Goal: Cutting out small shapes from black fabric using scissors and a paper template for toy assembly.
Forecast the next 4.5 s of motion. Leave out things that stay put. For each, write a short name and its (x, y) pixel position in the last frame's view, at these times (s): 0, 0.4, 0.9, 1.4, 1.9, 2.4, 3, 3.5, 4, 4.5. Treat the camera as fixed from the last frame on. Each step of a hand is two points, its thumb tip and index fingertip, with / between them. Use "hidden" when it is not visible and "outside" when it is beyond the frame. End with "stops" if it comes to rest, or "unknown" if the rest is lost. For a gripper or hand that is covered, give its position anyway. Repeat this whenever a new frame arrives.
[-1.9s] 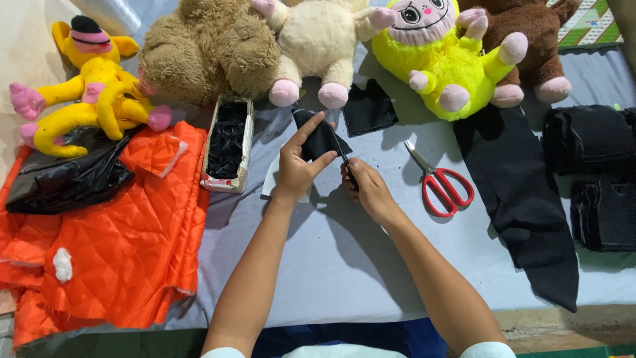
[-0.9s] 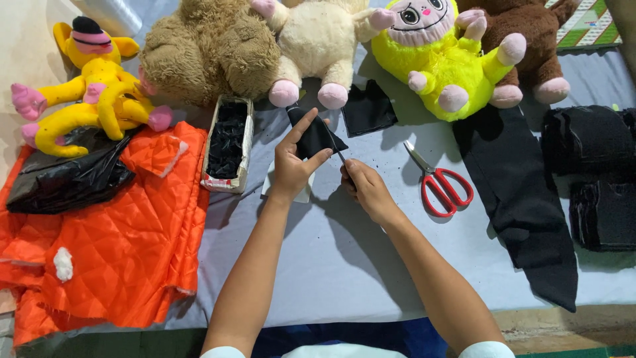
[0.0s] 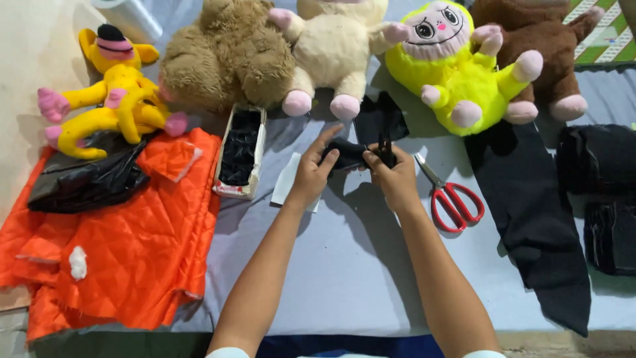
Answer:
small black fabric piece: (347, 154) (338, 152) (316, 145) (325, 149) (328, 150) (316, 144) (325, 147) stops
black thread snips: (386, 154) (378, 156) (346, 178) (363, 167) (369, 160) (348, 175) stops
left hand: (333, 148)/(336, 124) (338, 151)/(341, 142) (327, 144)/(321, 129) (336, 151)/(325, 129) (331, 149)/(342, 142) (328, 149)/(325, 127) (338, 156)/(333, 130) stops
right hand: (365, 151)/(365, 151) (359, 155)/(357, 159) (352, 161)/(332, 186) (355, 157)/(346, 165) (350, 162)/(350, 164) (354, 161)/(333, 178) (353, 161)/(341, 181) stops

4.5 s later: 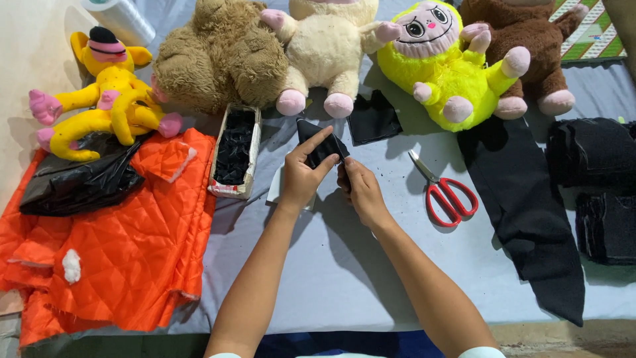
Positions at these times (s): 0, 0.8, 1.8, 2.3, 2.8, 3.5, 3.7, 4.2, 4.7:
left hand: (336, 155)/(329, 124) (339, 157)/(331, 124) (340, 158)/(330, 123) (344, 161)/(332, 124) stops

